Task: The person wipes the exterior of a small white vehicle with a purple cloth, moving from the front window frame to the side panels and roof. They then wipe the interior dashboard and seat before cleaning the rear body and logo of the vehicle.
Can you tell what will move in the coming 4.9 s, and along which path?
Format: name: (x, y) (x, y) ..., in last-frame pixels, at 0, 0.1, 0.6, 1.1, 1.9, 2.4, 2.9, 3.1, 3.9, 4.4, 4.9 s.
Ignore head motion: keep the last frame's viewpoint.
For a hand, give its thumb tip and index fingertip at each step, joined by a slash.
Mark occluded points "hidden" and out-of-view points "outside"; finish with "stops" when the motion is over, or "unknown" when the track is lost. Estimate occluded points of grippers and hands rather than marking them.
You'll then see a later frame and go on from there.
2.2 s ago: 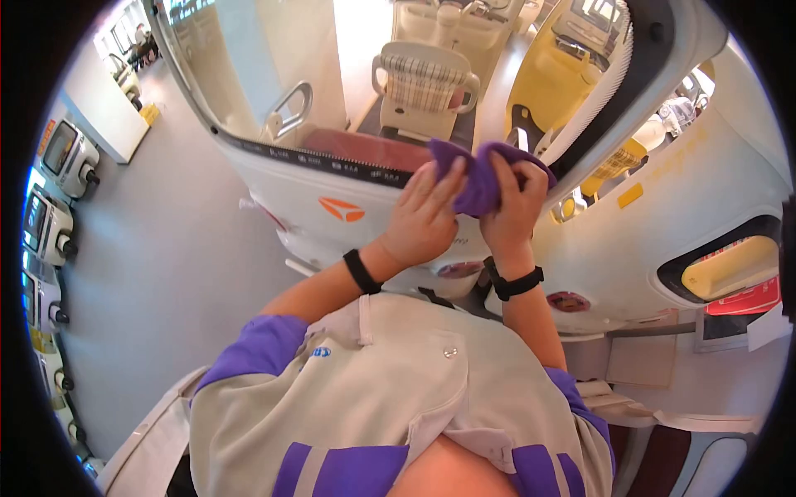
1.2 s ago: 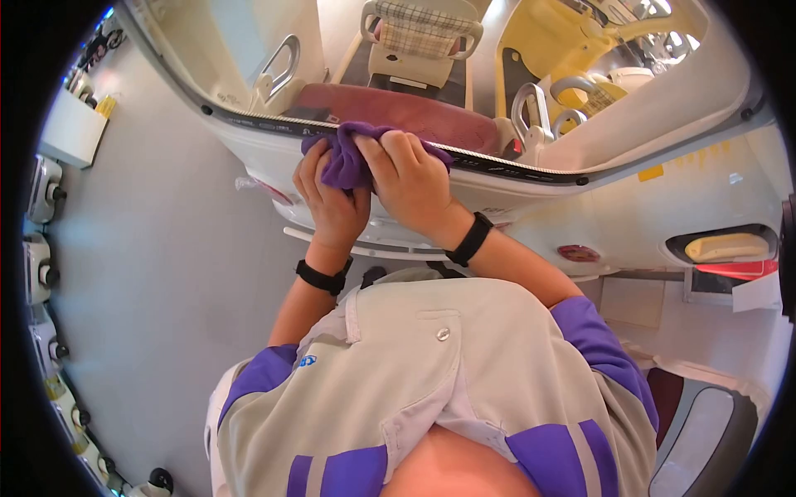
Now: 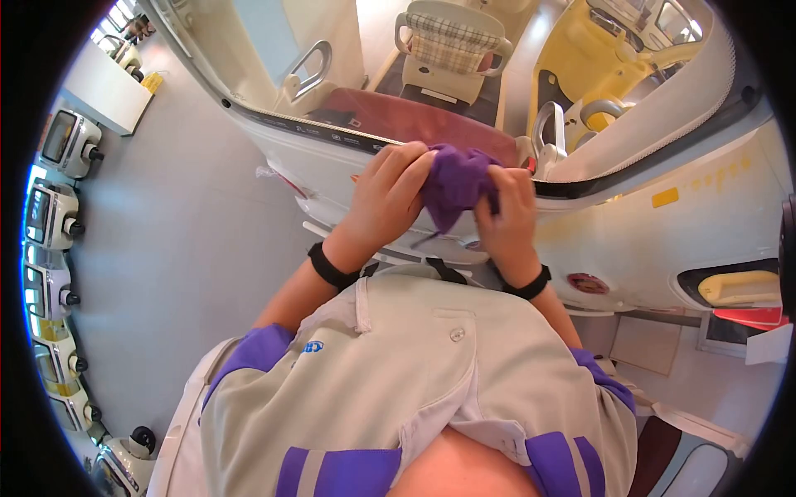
purple cloth: (456, 181) (472, 177) (476, 193) (485, 186) (494, 180) (472, 186) (467, 184) (455, 183) (505, 184) (429, 181) (450, 169)
left hand: (422, 179)/(438, 152) (425, 167)/(443, 144) (437, 192)/(434, 164) (459, 158)/(432, 154) (458, 155)/(422, 157) (459, 163)/(425, 165) (460, 161)/(431, 164) (453, 164)/(427, 168) (494, 165)/(460, 167) (414, 166)/(395, 174) (401, 150)/(380, 153)
right hand: (479, 189)/(486, 165) (498, 192)/(508, 171) (524, 198)/(534, 187) (519, 201)/(531, 191) (536, 193)/(550, 178) (503, 196)/(493, 171) (461, 184)/(473, 165) (460, 184)/(465, 165) (516, 189)/(528, 166) (449, 193)/(445, 174) (493, 169)/(518, 160)

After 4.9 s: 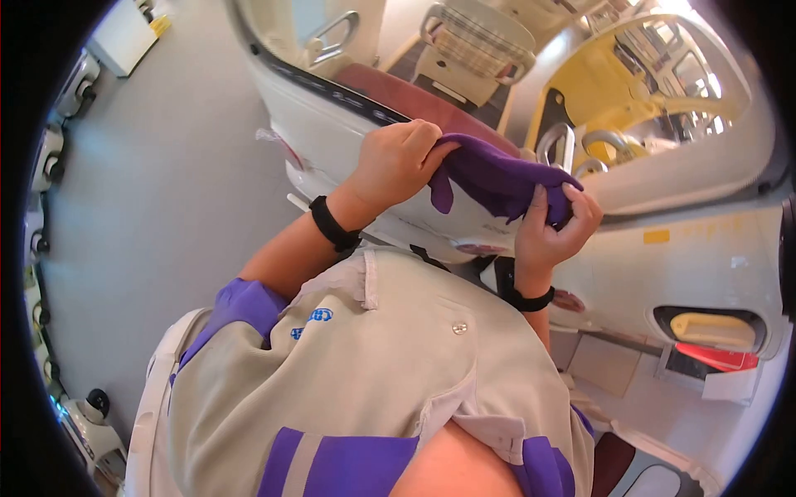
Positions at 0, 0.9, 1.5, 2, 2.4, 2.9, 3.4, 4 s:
purple cloth: (500, 178) (290, 104) (535, 223) (607, 245) (584, 261) (666, 287) (717, 286) (699, 283)
left hand: (454, 146)/(432, 144) (272, 84)/(267, 80) (514, 224)/(532, 217) (583, 242)/(604, 245) (556, 263)/(560, 258) (648, 261)/(648, 256) (713, 281)/(730, 271) (691, 282)/(707, 268)
right hand: (536, 186)/(564, 186) (314, 125)/(301, 112) (538, 239)/(545, 226) (602, 248)/(625, 240) (598, 270)/(610, 261) (669, 301)/(683, 297) (708, 299)/(720, 296) (693, 301)/(703, 293)

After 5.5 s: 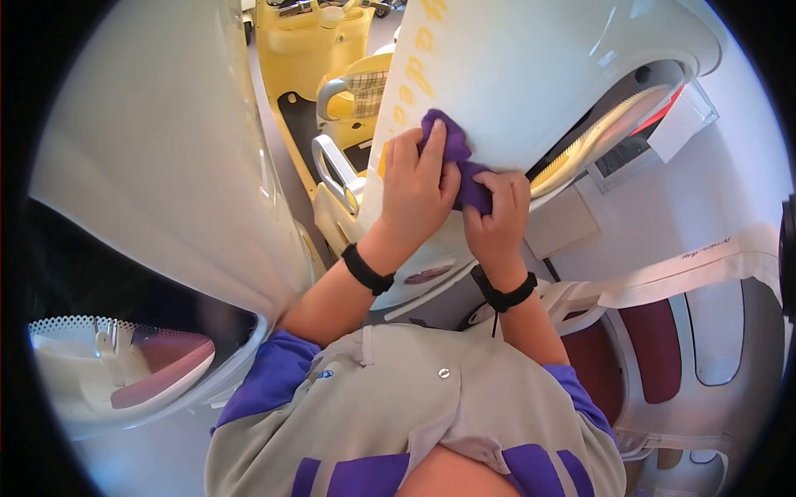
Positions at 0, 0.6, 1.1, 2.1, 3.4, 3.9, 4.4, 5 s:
purple cloth: (461, 165) (484, 170) (535, 124) (455, 169) (511, 160) (570, 126) (610, 95) (631, 96)
left hand: (446, 164)/(440, 125) (461, 174)/(447, 124) (513, 134)/(503, 69) (439, 172)/(428, 122) (487, 142)/(478, 88) (554, 85)/(554, 37) (585, 42)/(619, 22) (605, 97)/(650, 60)
right hand: (475, 199)/(476, 176) (515, 192)/(515, 170) (546, 166)/(553, 136) (472, 187)/(468, 168) (541, 175)/(552, 154) (595, 162)/(612, 139) (631, 117)/(653, 99) (645, 110)/(654, 98)

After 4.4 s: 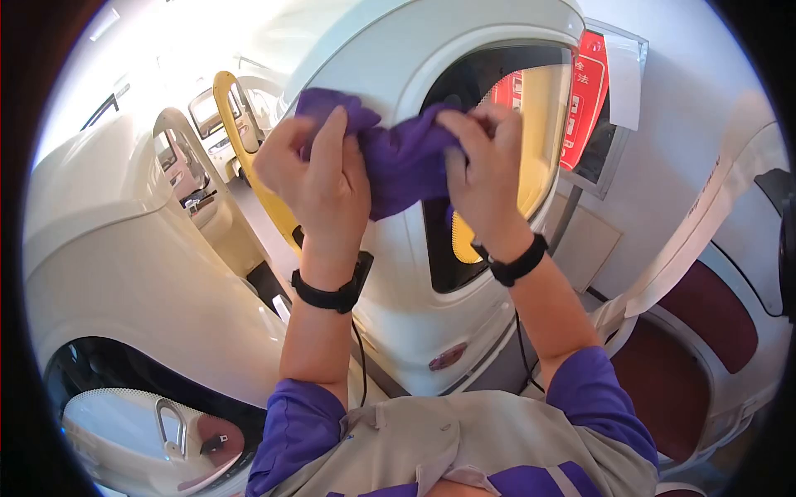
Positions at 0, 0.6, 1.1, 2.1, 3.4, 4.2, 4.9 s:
purple cloth: (396, 155) (418, 137) (442, 128) (275, 57) (514, 72) (463, 159) (441, 260)
left hand: (345, 139)/(340, 106) (397, 159)/(389, 100) (431, 175)/(433, 124) (270, 61)/(266, 36) (522, 125)/(534, 90) (462, 219)/(478, 185) (440, 279)/(431, 270)
right hand: (455, 145)/(445, 115) (459, 127)/(447, 113) (486, 132)/(478, 103) (304, 31)/(302, 28) (559, 82)/(560, 60) (467, 195)/(479, 164) (435, 272)/(446, 248)

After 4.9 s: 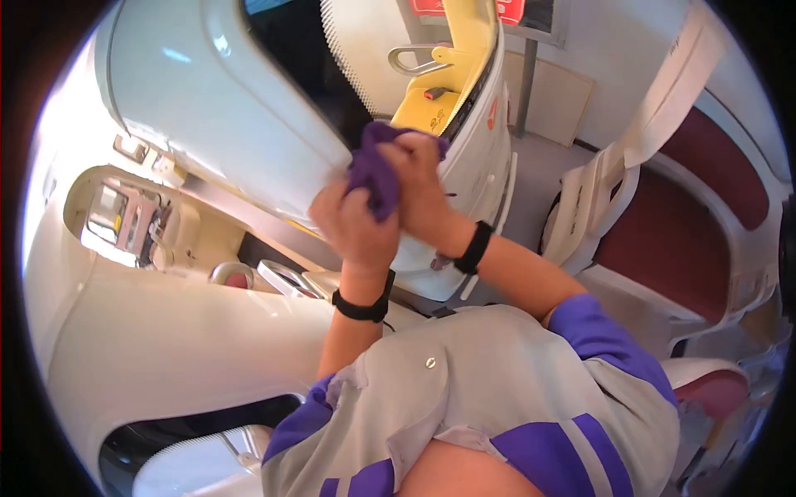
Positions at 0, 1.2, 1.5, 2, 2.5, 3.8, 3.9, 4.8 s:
purple cloth: (378, 164) (470, 62) (429, 4) outside (492, 6) (497, 57) stops
left hand: (386, 187)/(367, 183) (465, 95)/(466, 73) (422, 55)/(420, 34) (453, 8)/outside (499, 29)/(500, 22) (504, 75)/(504, 66) (504, 77)/(504, 69) (504, 82)/(506, 78)
right hand: (380, 179)/(378, 148) (474, 54)/(488, 34) (428, 28)/outside outside outside (498, 36)/(491, 31) (498, 38)/(493, 32) (497, 43)/(495, 35)

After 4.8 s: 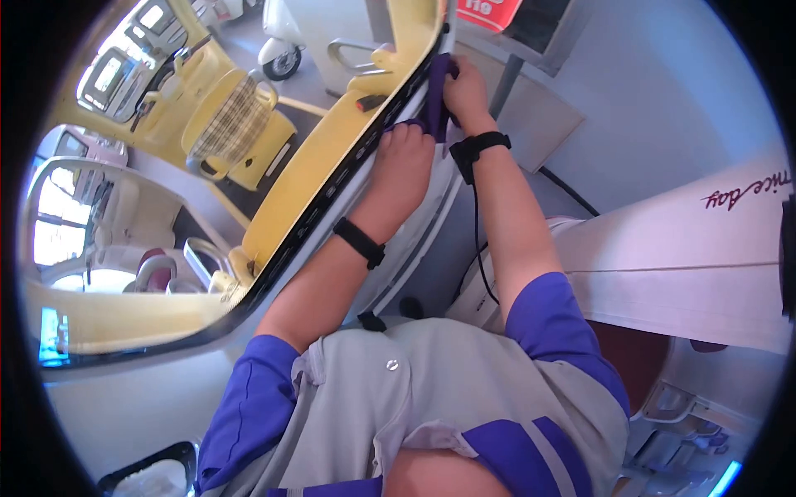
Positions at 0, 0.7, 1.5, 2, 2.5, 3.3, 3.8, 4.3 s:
purple cloth: (433, 107) (342, 240) (168, 375) (311, 309) (343, 262) (414, 170) (389, 234) (342, 299)
left hand: (420, 157)/(426, 151) (341, 312)/(336, 308) (165, 369)/(154, 369) (309, 349)/(303, 347) (335, 318)/(333, 308) (393, 239)/(388, 227) (388, 283)/(388, 271) (327, 341)/(330, 332)
right hand: (446, 72)/(448, 58) (349, 205)/(354, 183) (188, 379)/(170, 383) (321, 282)/(324, 266) (352, 238)/(360, 221) (431, 130)/(441, 115) (399, 208)/(413, 187) (349, 285)/(362, 271)

